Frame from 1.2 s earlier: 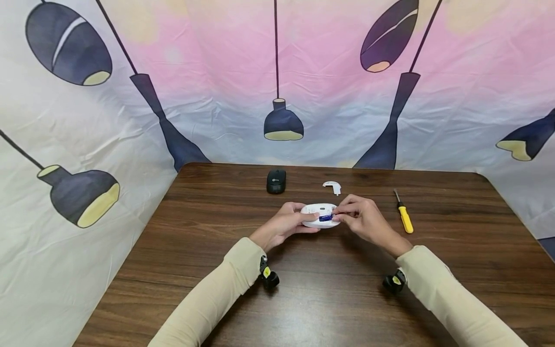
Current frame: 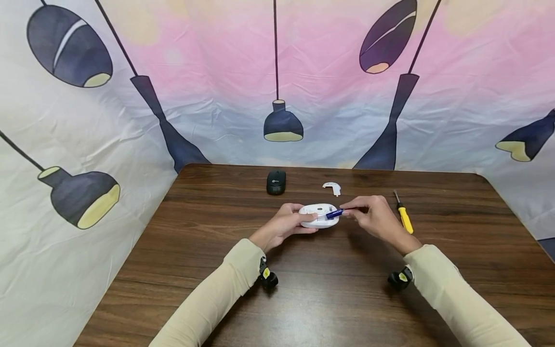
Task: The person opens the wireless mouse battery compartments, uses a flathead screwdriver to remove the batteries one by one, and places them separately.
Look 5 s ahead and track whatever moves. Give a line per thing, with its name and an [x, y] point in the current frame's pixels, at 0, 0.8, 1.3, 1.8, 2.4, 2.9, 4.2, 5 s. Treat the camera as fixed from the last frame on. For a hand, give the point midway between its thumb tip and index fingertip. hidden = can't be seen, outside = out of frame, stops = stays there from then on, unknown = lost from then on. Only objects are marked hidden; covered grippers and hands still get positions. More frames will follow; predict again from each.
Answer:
blue battery: [335, 214] [359, 197] [362, 196] stops
left hand: [309, 214] [309, 216] [308, 216] [308, 217] [309, 217] [310, 215] [312, 205] [315, 204]
right hand: [336, 211] [361, 195] [363, 192] [363, 194] [364, 194] [364, 193] [363, 193] [368, 193]

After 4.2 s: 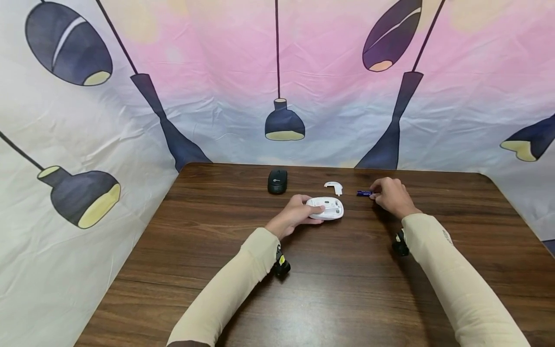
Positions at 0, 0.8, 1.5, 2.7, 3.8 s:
left hand: [313, 204] [317, 204] [315, 200] [265, 187] [266, 193]
right hand: [365, 193] [370, 193] [366, 199] [274, 195] [272, 195]

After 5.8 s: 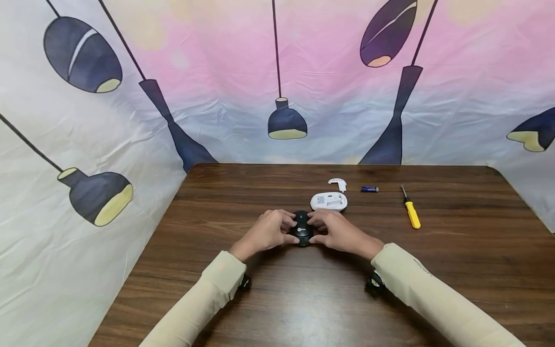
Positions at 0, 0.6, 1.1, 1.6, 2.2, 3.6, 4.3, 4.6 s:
black wireless mouse: [302, 228] [321, 233] [330, 236] [331, 237] [330, 237] [331, 221] stops
left hand: [291, 233] [309, 239] [317, 243] [319, 244] [319, 244] [325, 220] [321, 209] [320, 210]
right hand: [302, 232] [320, 236] [326, 239] [328, 240] [328, 239] [330, 218] [330, 211] [327, 212]

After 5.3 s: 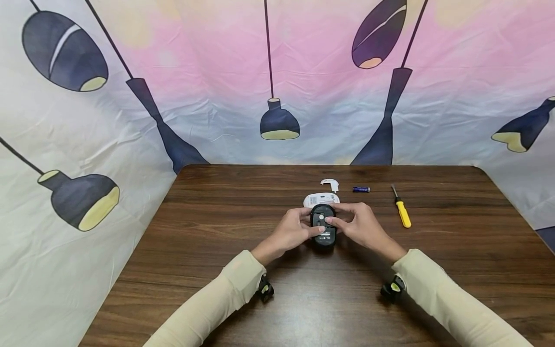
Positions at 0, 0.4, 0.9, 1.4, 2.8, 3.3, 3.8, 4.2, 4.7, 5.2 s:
black battery cover: [327, 213] [327, 214] [328, 211] [328, 207] [350, 212] stops
right hand: [320, 213] [322, 214] [324, 212] [326, 210] [347, 212] [350, 217] [349, 211] [349, 211] [349, 210] [355, 203]

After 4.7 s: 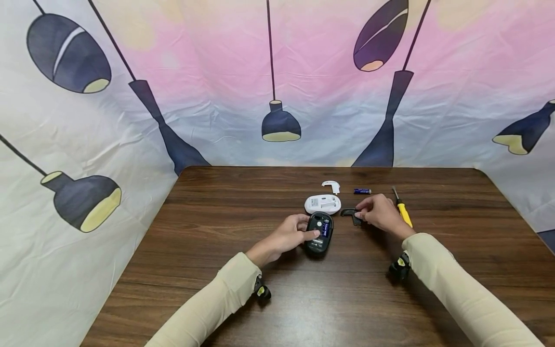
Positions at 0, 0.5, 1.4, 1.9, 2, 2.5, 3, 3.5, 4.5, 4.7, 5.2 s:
black wireless mouse: [318, 233] [318, 229] [318, 228] [317, 227] [317, 227] [315, 223] [314, 220] [315, 218] stops
yellow-handled screwdriver: [401, 208] [401, 208] [401, 208] [402, 208] [402, 208] [402, 208] [404, 204] [400, 194] [373, 191] [369, 192] [355, 199]
blue battery: [325, 229] [325, 227] [325, 226] [325, 226] [325, 225] [323, 223] [323, 222] [322, 222] stops
left hand: [311, 228] [311, 226] [311, 227] [311, 226] [312, 226] [312, 225] [310, 222] [308, 219] [302, 212] stops
right hand: [351, 212] [357, 205] [387, 202] [397, 213] [397, 215] [398, 223] [404, 218] [405, 200] [377, 188] [373, 188] [357, 193]

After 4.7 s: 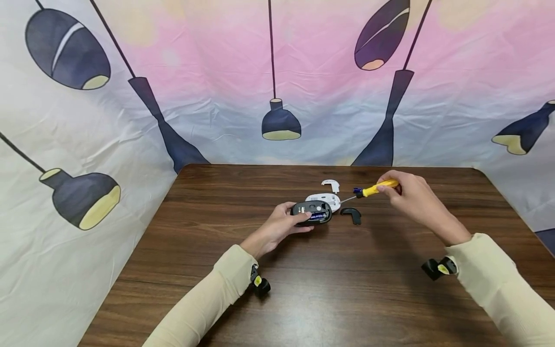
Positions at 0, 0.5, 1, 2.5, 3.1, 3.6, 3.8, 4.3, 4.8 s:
yellow-handled screwdriver: [369, 191] [356, 198] [351, 201] [356, 208] [360, 215] [359, 219] stops
right hand: [373, 187] [357, 192] [350, 196] [363, 206] [365, 214] [365, 219] [364, 220] [361, 224] [360, 226]

